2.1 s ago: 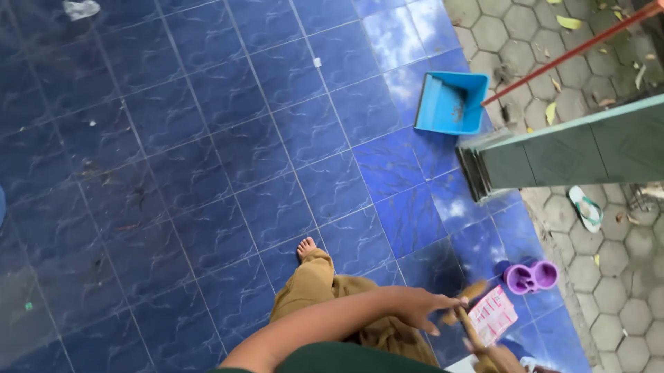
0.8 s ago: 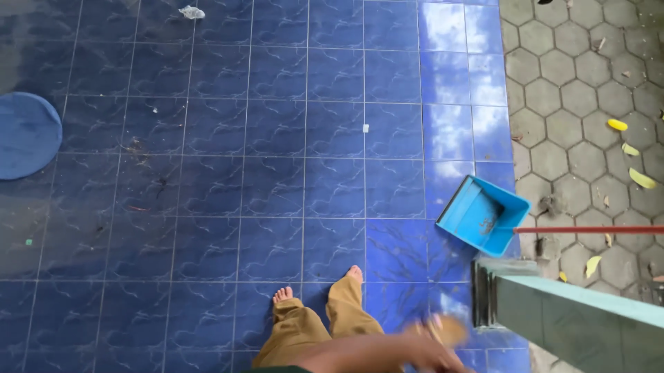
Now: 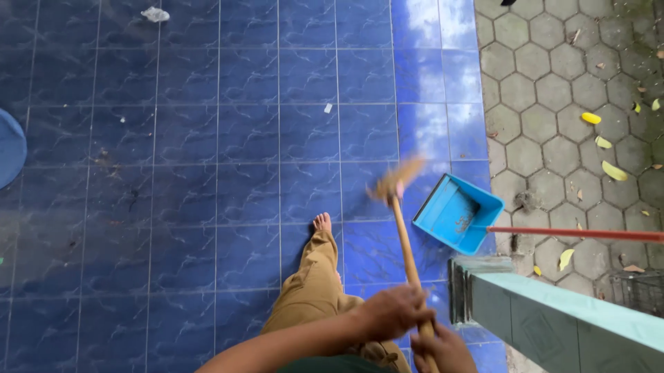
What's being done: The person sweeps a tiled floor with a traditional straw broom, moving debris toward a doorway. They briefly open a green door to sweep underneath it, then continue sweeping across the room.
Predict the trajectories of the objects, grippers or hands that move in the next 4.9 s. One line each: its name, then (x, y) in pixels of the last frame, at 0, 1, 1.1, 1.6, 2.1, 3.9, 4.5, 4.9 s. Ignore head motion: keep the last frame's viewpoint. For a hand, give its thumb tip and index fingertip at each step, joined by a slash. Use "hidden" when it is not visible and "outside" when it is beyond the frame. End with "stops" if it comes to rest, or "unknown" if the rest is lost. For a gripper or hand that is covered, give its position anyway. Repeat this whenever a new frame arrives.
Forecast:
straw broom with wooden handle: (403, 233) (435, 179) (418, 179) (362, 29) (493, 140) outside (313, 124) (280, 108)
left hand: (421, 313)/(425, 310) (439, 211)/(454, 213) (426, 191)/(436, 195) (400, 73)/(406, 69) (525, 136)/(530, 138) outside (345, 92)/(344, 98) (307, 69)/(304, 80)
right hand: (409, 329)/(410, 324) (438, 233)/(442, 241) (426, 221)/(428, 223) (407, 79)/(402, 78) (478, 151)/(474, 150) outside (365, 47)/(365, 49) (305, 56)/(306, 63)

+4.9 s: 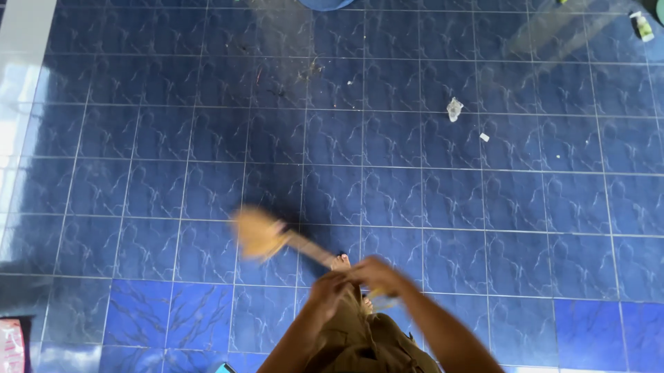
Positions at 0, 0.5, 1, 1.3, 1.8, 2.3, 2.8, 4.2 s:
straw broom with wooden handle: (308, 249) (463, 174) (250, 206) (287, 164) (473, 99) (276, 108) (257, 61) outside
crumpled white wrapper: (454, 109) (454, 109) (454, 109) (454, 109) (481, 107) (515, 86) stops
left hand: (350, 280)/(348, 272) (388, 238)/(390, 227) (291, 213)/(288, 218) (325, 196)/(325, 197) (386, 144)/(387, 143) (306, 128)/(310, 128) (279, 101)/(279, 103) (248, 46)/(245, 52)
right hand: (357, 282)/(347, 283) (462, 241)/(466, 237) (312, 237)/(311, 234) (315, 179)/(321, 186) (470, 150)/(479, 147) (347, 114)/(345, 119) (295, 91)/(294, 91) (278, 15)/(279, 19)

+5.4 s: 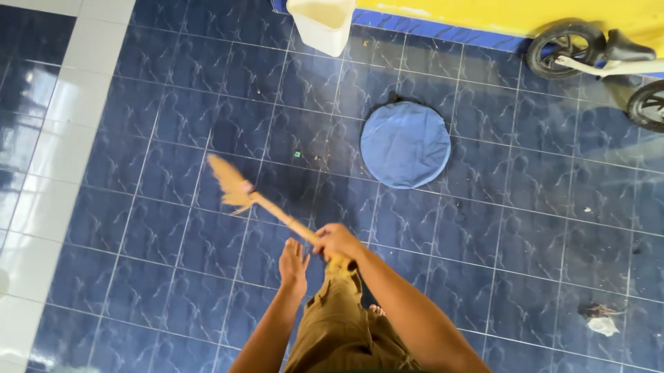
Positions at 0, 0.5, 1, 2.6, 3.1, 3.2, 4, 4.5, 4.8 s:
straw broom with wooden handle: (278, 213) (402, 154) (312, 163) hidden hidden hidden (319, 71) (448, 97) (343, 146)
round blue fabric bag: (405, 144) (405, 144) (405, 144) (326, 66) outside outside outside stops
left hand: (289, 240)/(295, 238) (346, 225)/(346, 229) (344, 215)/(347, 215) (318, 16)/(312, 23) outside outside (340, 75)/(342, 86) (413, 136)/(411, 157) (371, 182)/(379, 181)
right hand: (318, 252)/(317, 237) (423, 261)/(423, 242) (370, 220)/(363, 210) unknown

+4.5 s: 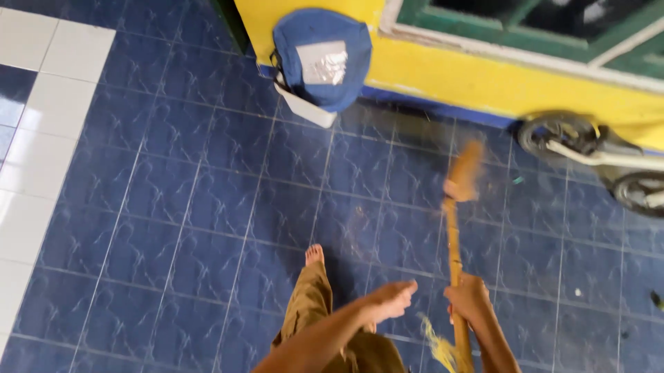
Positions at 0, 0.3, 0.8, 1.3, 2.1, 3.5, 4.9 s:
straw broom with wooden handle: (453, 240) (338, 291) (402, 310) (481, 367) (508, 297) (619, 306) outside
left hand: (416, 281)/(411, 288) (367, 312)/(376, 312) (379, 331)/(386, 331) (400, 368)/(397, 364) (479, 353)/(471, 336) (494, 276)/(485, 263) outside
right hand: (450, 292)/(445, 287) outside/(398, 371) outside/(424, 368) outside (530, 349)/(527, 354) (614, 355)/(613, 348) outside

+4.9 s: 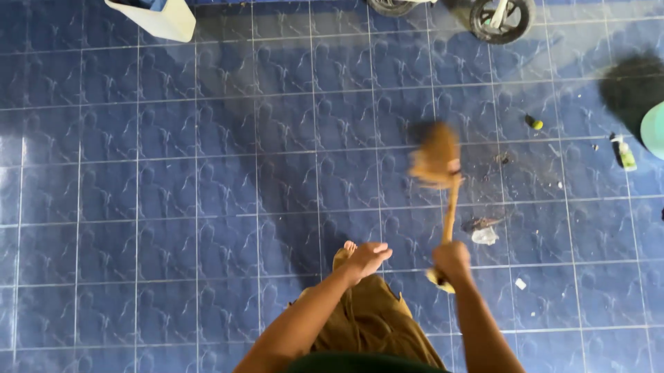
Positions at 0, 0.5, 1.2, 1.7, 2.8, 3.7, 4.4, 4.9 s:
straw broom with wooden handle: (451, 203) (272, 252) (445, 265) (399, 349) outside outside outside outside
left hand: (395, 251)/(389, 247) (316, 280)/(316, 276) (352, 316)/(351, 301) (357, 330)/(355, 321) outside outside outside outside
right hand: (444, 261)/(447, 263) (318, 344)/(318, 339) (453, 302)/(456, 301) outside outside outside outside outside

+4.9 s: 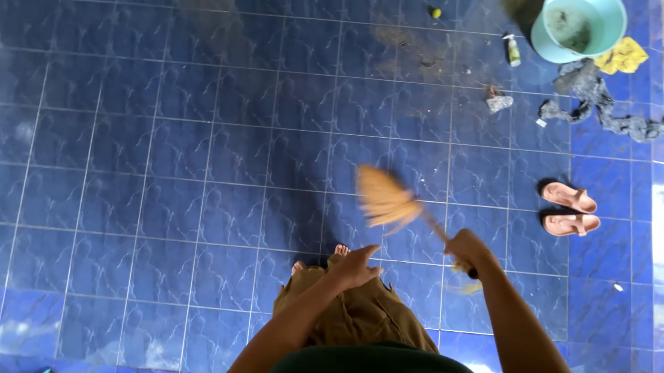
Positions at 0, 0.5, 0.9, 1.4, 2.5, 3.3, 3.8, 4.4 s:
straw broom with wooden handle: (433, 223) (414, 162) (303, 112) (486, 115) (524, 110) (441, 32) (567, 32) outside
crumpled white wrapper: (500, 103) (500, 103) (500, 103) (500, 103) (528, 77) (584, 57) stops
left hand: (381, 274)/(378, 247) (398, 225)/(389, 180) (344, 159)/(335, 133) (436, 146)/(448, 112) (512, 116)/(518, 95) (468, 55)/(482, 23) (571, 85)/(602, 47) (532, 39)/(539, 11)
right hand: (439, 254)/(449, 250) (450, 251)/(448, 256) (345, 154)/(341, 151) (463, 164)/(472, 168) (527, 148)/(520, 150) (455, 72)/(449, 71) (593, 83)/(585, 82) (533, 26)/(526, 29)

